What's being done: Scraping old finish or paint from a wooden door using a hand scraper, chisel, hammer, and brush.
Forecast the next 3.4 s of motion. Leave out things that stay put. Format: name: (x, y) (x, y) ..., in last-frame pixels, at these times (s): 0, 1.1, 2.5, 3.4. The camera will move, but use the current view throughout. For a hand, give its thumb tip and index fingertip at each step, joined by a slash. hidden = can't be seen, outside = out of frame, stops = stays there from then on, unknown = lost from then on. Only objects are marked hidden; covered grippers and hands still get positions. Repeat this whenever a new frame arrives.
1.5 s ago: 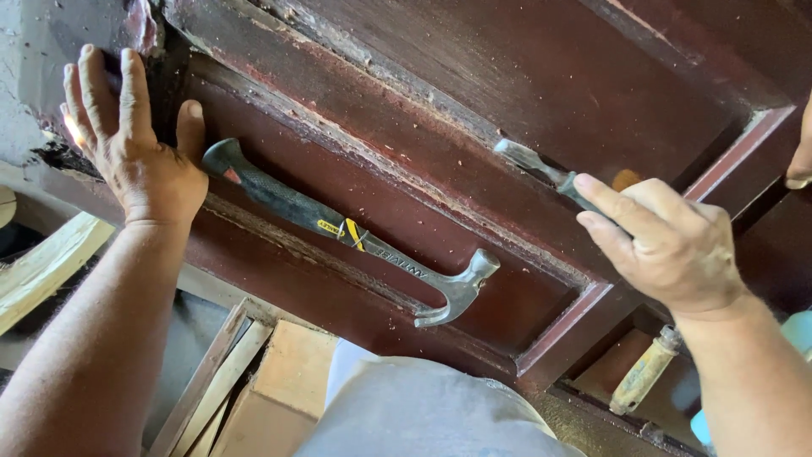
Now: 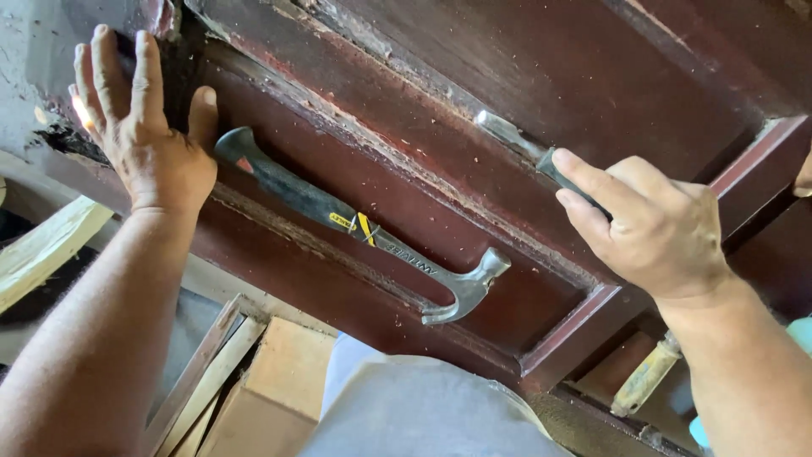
black-handled chisel: (546, 160) (547, 159) (476, 116) (465, 259)
left hand: (206, 85)/(143, 34) (207, 88)/(146, 39) (212, 90)/(143, 35) (202, 98)/(126, 41)
right hand: (565, 187)/(565, 158) (559, 189)/(563, 165) (501, 150)/(498, 118) (471, 301)/(485, 257)

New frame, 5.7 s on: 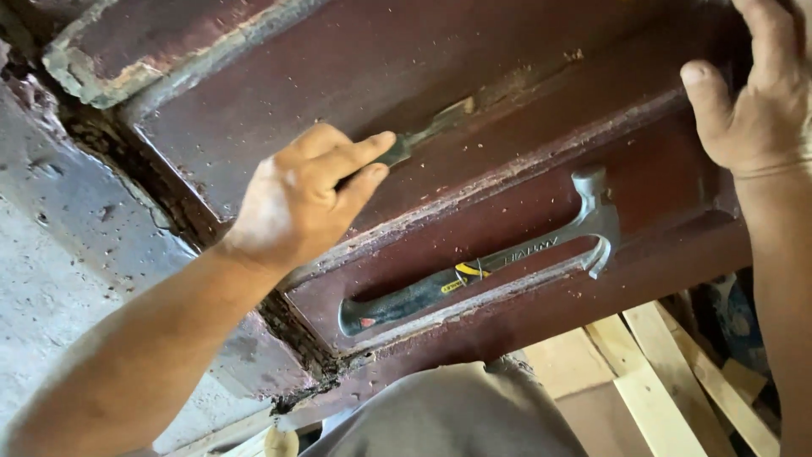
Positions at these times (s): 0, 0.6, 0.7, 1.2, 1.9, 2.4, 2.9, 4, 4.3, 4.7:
black-handled chisel: (403, 145) (432, 132) (436, 128) (437, 135) (425, 140) (464, 113) (533, 83) (466, 115) (453, 123) (469, 118)
left hand: (382, 173)/(389, 139) (415, 156)/(420, 122) (417, 154)/(425, 121) (425, 153)/(431, 118) (413, 155)/(422, 119) (446, 144)/(453, 108) (516, 108)/(521, 67) (443, 144)/(449, 104) (430, 149)/(436, 112) (440, 146)/(448, 108)

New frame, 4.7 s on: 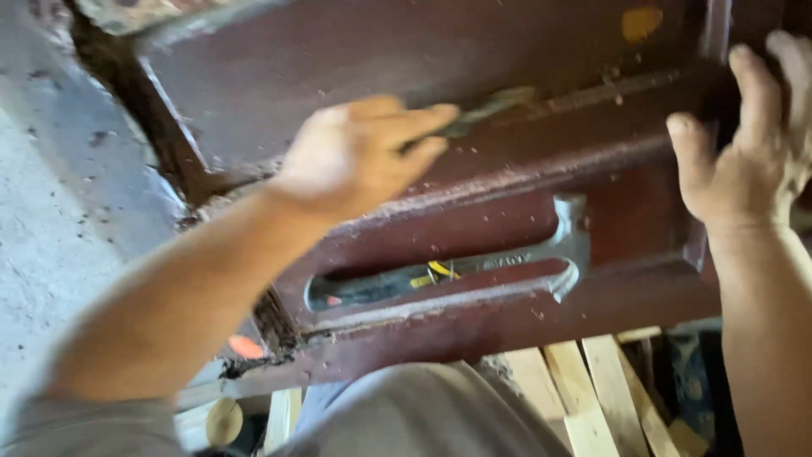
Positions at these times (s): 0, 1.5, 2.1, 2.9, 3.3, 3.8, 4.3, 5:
black-handled chisel: (457, 124) (390, 139) (405, 131) (450, 123) (456, 122) (408, 136) (362, 155) (349, 337)
left hand: (425, 146)/(439, 112) (370, 163)/(378, 130) (387, 155)/(395, 123) (422, 145)/(434, 110) (432, 144)/(443, 112) (393, 158)/(403, 123) (336, 180)/(350, 142) (340, 387)/(349, 335)

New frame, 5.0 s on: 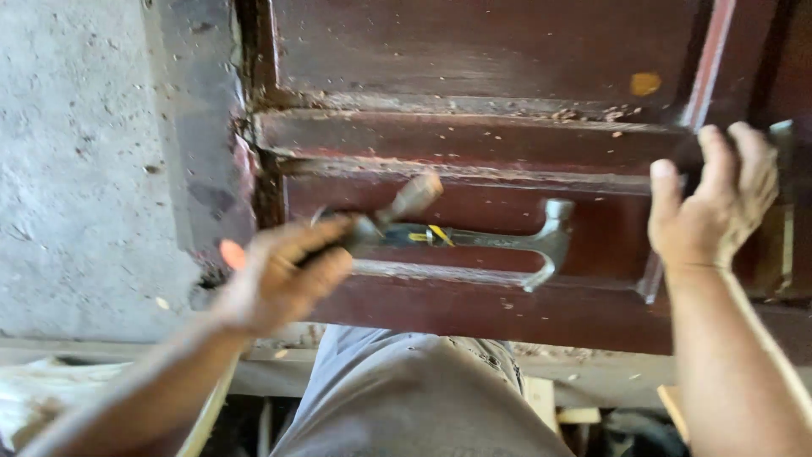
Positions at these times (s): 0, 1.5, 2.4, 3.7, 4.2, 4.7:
black-handled chisel: (364, 230) (699, 137) (656, 134) (613, 129) (558, 121) (506, 120)
left hand: (346, 261)/(361, 233) (413, 265)/(390, 240) (414, 263)/(394, 239) (414, 259)/(396, 236) (409, 261)/(392, 237) (408, 262)/(391, 238)
right hand: (663, 166)/(705, 136) (720, 156)/(734, 125) (664, 133)/(662, 122) (624, 129)/(625, 115) (573, 126)/(566, 113) (528, 126)/(515, 114)

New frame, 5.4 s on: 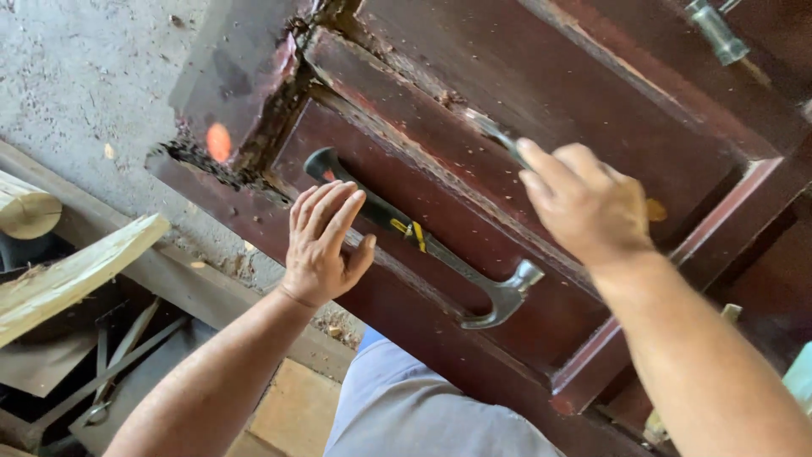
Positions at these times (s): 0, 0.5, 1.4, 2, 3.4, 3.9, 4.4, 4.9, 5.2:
black-handled chisel: (519, 151) (520, 151) (499, 134) (444, 92) (458, 106) (457, 102) (431, 79) (429, 82) (444, 94)
left hand: (370, 233)/(362, 193) (238, 60)/(187, 14) stops
right hand: (526, 174)/(521, 149) (527, 170)/(526, 148) (507, 142)/(503, 121) (454, 110)/(447, 87) (463, 119)/(459, 95) (462, 113)/(459, 91) (446, 98)/(444, 77) (435, 88)/(434, 70) (451, 109)/(450, 87)

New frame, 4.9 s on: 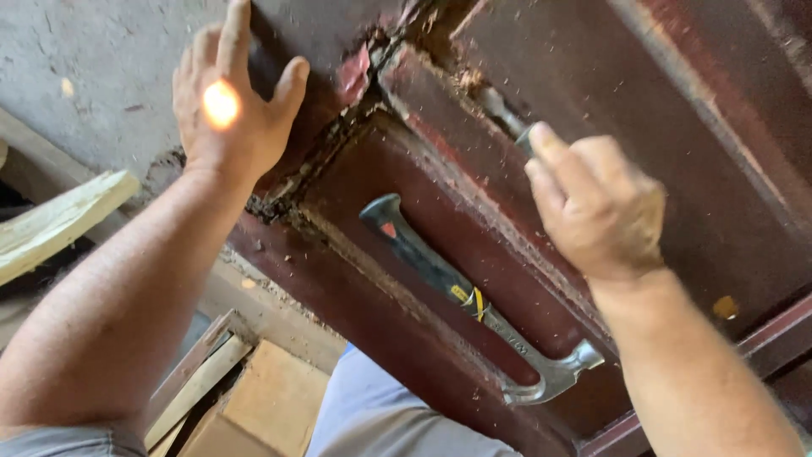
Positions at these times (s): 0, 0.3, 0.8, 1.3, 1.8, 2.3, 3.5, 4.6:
black-handled chisel: (529, 140) (545, 157) (562, 174) (601, 245) (600, 257) (613, 278) (510, 242) outside
left hand: (294, 56)/outside (292, 58)/outside (297, 56)/(235, 1) (294, 65)/outside (396, 114)/(373, 67) (479, 79)/(467, 58) (354, 287)/(388, 241) outside
right hand: (535, 147)/(540, 128) (547, 175)/(556, 153) (564, 191)/(580, 169) (599, 268)/(624, 248) (602, 281)/(618, 254) (619, 309)/(629, 276) (498, 280)/(526, 256) (455, 269)/(502, 264)

